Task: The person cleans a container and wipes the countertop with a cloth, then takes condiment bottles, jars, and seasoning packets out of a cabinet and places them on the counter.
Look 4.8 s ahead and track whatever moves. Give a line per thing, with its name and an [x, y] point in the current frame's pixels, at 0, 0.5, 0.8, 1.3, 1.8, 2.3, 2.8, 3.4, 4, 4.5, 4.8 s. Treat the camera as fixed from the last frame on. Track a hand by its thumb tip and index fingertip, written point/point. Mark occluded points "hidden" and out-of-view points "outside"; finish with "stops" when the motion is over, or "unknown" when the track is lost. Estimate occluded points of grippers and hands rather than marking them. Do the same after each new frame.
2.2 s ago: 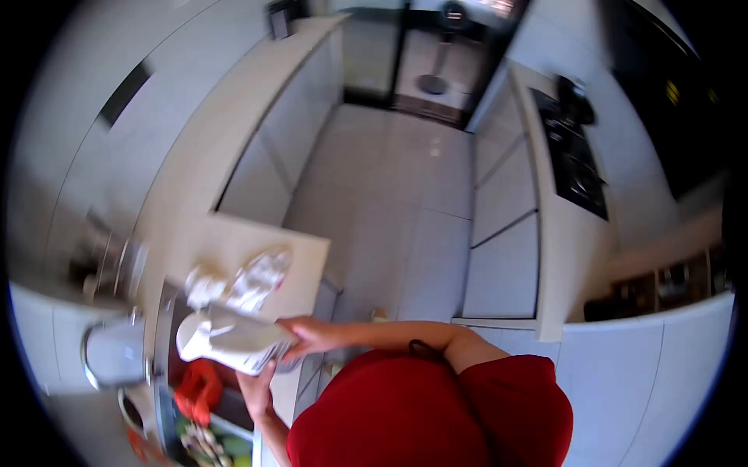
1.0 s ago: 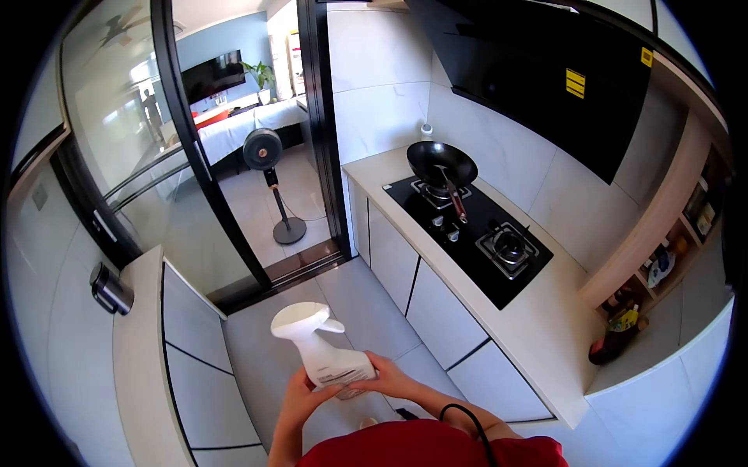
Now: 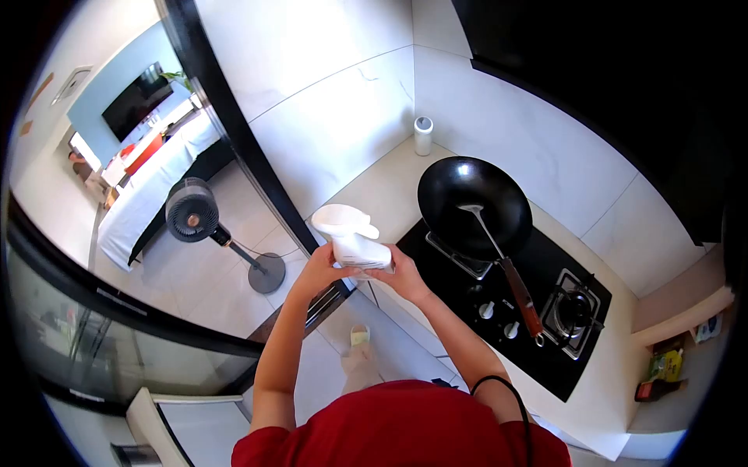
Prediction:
white spray bottle: [353, 242] [362, 186] [367, 184] [370, 188] [370, 188] [370, 188] [370, 188] [370, 188] hidden hidden hidden
ribbed glass seasoning jar: [423, 139] [423, 139] [423, 139] [423, 139] [420, 132] [413, 124] [408, 78] [545, 386] hidden hidden hidden
white and grey jar lid with spoon: [423, 124] [423, 124] [423, 124] [423, 124] [423, 124] [416, 114] [420, 43] [591, 410] hidden hidden hidden
left hand: [359, 272]/[356, 246] [352, 201]/[359, 189] [358, 196]/[364, 186] [382, 140]/[381, 125] [419, 129]/[413, 109] [414, 121]/[414, 107] [401, 71]/[414, 55] [533, 428]/[584, 393] unknown
right hand: [369, 274]/[375, 250] [358, 205]/[374, 197] [362, 201]/[377, 193] [380, 213]/[382, 199] [413, 113]/[419, 97] [407, 108]/[412, 91] [400, 40]/[411, 19] [565, 447]/[631, 421] unknown

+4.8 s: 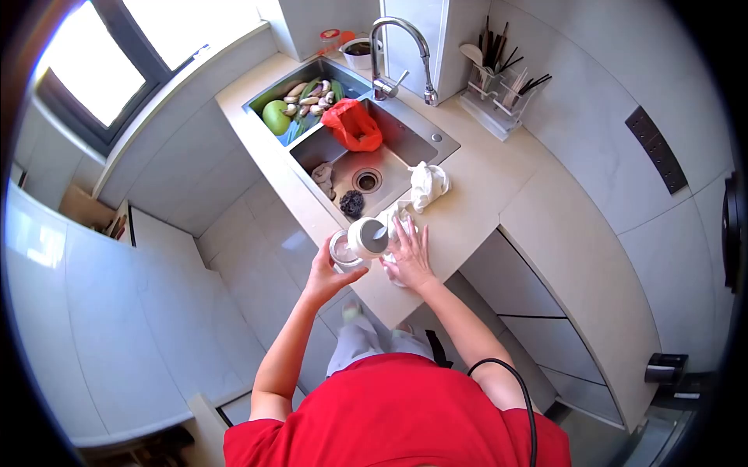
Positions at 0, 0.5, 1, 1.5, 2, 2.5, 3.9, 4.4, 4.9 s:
ribbed glass seasoning jar: [346, 251] [385, 195] [395, 208] [392, 194] stops
white and grey jar lid with spoon: [369, 237] [403, 178] [398, 159] [357, 148] [306, 101] [315, 96] [305, 102] [300, 87] [298, 77]
long white cloth: [400, 233] [445, 184] stops
small greyish dishcloth: [324, 177] [324, 177] [324, 177] [324, 177] [324, 177] [324, 177] [324, 177] [322, 176] [354, 159]
left hand: [366, 270]/[347, 232] [386, 205]/[389, 174] [393, 216]/[397, 182] [346, 158]/[353, 159] [309, 108]/[319, 112] [316, 101]/[327, 105] [299, 100]/[306, 102] [295, 85]/[301, 88] [296, 76]/[302, 80]
right hand: [385, 259]/[379, 233] [440, 153]/[442, 145] [392, 188]/[411, 159] [353, 176]/[373, 141] [303, 122]/[324, 98] [313, 109]/[332, 98] [430, 136]/[440, 139] [310, 147]/[321, 148] [353, 112]/[351, 113]

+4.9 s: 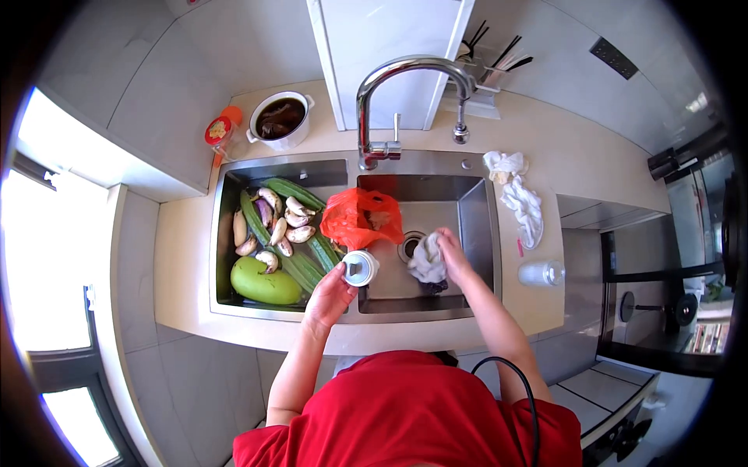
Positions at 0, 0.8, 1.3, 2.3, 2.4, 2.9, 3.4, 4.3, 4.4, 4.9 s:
white and grey jar lid with spoon: [359, 269] [389, 254] [420, 250] [440, 257] [437, 254] [451, 266] [453, 265] [450, 234] [451, 231] [442, 235]
small greyish dishcloth: [428, 259] [457, 207] [437, 254] [455, 252] [462, 253] [449, 265] [446, 250] [440, 266] [445, 252] [437, 254]
chrome gooseneck faucet: [416, 63] [420, 86] [447, 93] stops
left hand: [338, 265]/[351, 261] [373, 247]/[383, 241] [412, 243]/[416, 244] [430, 242]/[441, 246] [426, 239]/[439, 244] [443, 245]/[451, 255] [449, 243]/[449, 253] [445, 232]/[448, 234] [449, 231]/[451, 231] [435, 233]/[439, 236]
right hand: [437, 235]/[433, 237] [468, 180]/[457, 172] [443, 262]/[448, 245] [462, 245]/[461, 239] [471, 247]/[472, 236] [457, 243]/[462, 238] [455, 244]/[458, 235] [449, 261]/[453, 253] [457, 251]/[461, 243] [448, 255]/[448, 245]

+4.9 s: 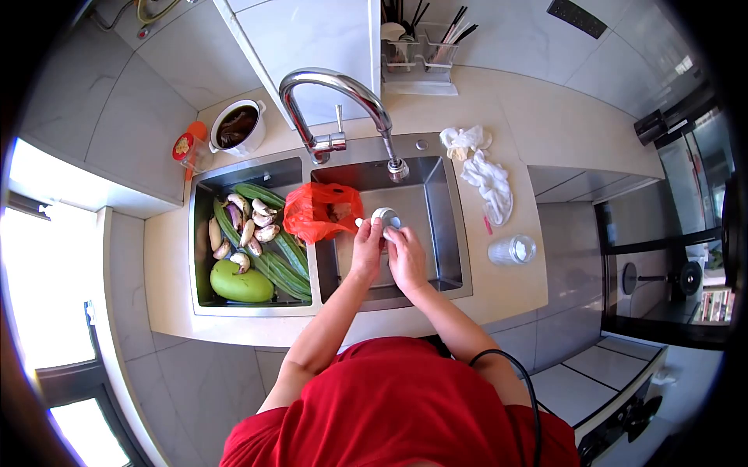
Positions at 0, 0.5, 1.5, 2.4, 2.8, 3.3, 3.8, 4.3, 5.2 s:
white and grey jar lid with spoon: [386, 221] [378, 234] [378, 238] [380, 238] [382, 238] [379, 234] [380, 237] [378, 240] [380, 229]
small greyish dishcloth: [390, 241] [403, 228] [386, 275] [391, 246] [403, 238] [405, 250] [397, 264] [393, 262] [395, 258]
left hand: [377, 220]/[383, 222] [360, 213]/[374, 220] [359, 224]/[370, 225] [367, 217]/[376, 235] [366, 213]/[373, 231] [362, 203]/[375, 218] [368, 212]/[376, 230] [364, 210]/[375, 225] [380, 229]/[381, 227]
right hand: [391, 241]/[389, 231] [408, 227]/[406, 219] [386, 257]/[384, 248] [392, 245]/[394, 242] [407, 238]/[412, 235] [407, 241]/[408, 234] [384, 247]/[396, 246] [380, 253]/[393, 254] [391, 249]/[397, 244]

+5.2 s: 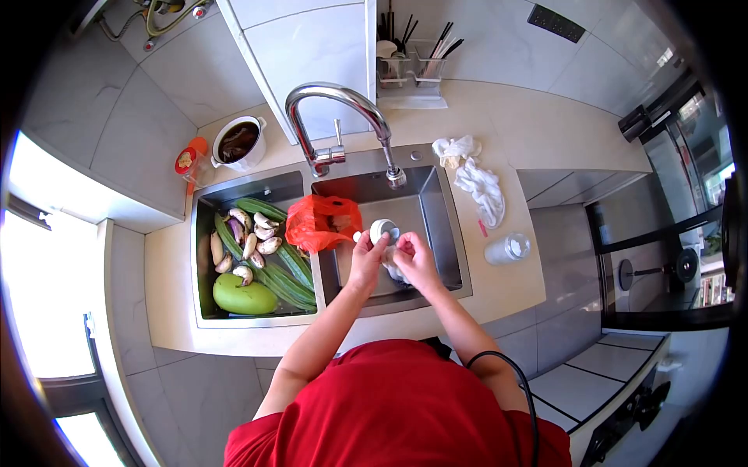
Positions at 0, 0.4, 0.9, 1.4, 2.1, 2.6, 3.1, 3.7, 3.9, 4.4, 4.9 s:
white and grey jar lid with spoon: [383, 232] [384, 239] [392, 247] [387, 242] [384, 230] [379, 234] [464, 242] [563, 234] [563, 235] [550, 231] [531, 243]
small greyish dishcloth: [396, 265] [413, 242] [402, 265] [394, 265] [385, 257] [376, 262] stops
left hand: [384, 232]/[384, 231] [391, 248]/[385, 238] [398, 259]/[391, 248] [393, 248]/[388, 240] [392, 236]/[387, 230] [385, 240]/[382, 234] [362, 248]/[364, 243] [478, 267]/[476, 243] [508, 271]/[503, 230] [530, 259]/[525, 220] [528, 261]/[525, 226]
right hand: [395, 251]/[400, 246] [413, 238]/[419, 234] [402, 226]/[404, 223] [398, 223]/[400, 219] [399, 238]/[403, 236] [376, 257]/[380, 217] [450, 260]/[468, 223] [552, 251]/[565, 219] [558, 251]/[563, 219] [549, 246]/[547, 215] [532, 257]/[527, 226]

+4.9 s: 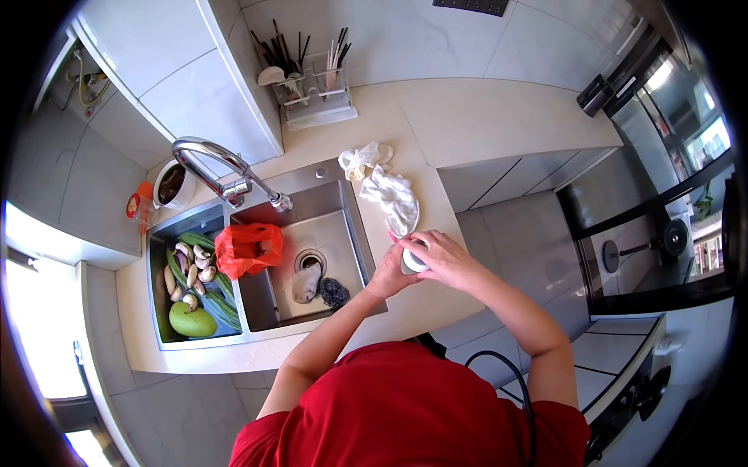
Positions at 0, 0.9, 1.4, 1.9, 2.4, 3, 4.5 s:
ribbed glass seasoning jar: [408, 264] [407, 267] [410, 263] [349, 305] [290, 333] [274, 282] [282, 285]
white and grey jar lid with spoon: [415, 258] [411, 261] [408, 263] [340, 269] [259, 313] [226, 292] [252, 291]
left hand: [425, 276]/[415, 237] [419, 278]/[409, 243] [420, 279]/[410, 243] [350, 324]/[365, 272] [285, 362]/[289, 293] [274, 313]/[251, 268] [282, 308]/[253, 268]
right hand: [422, 274]/[404, 240] [416, 279]/[403, 245] [409, 281]/[399, 251] [342, 306]/[319, 235] [254, 361]/[220, 309] [234, 329]/[206, 259] [256, 317]/[241, 265]

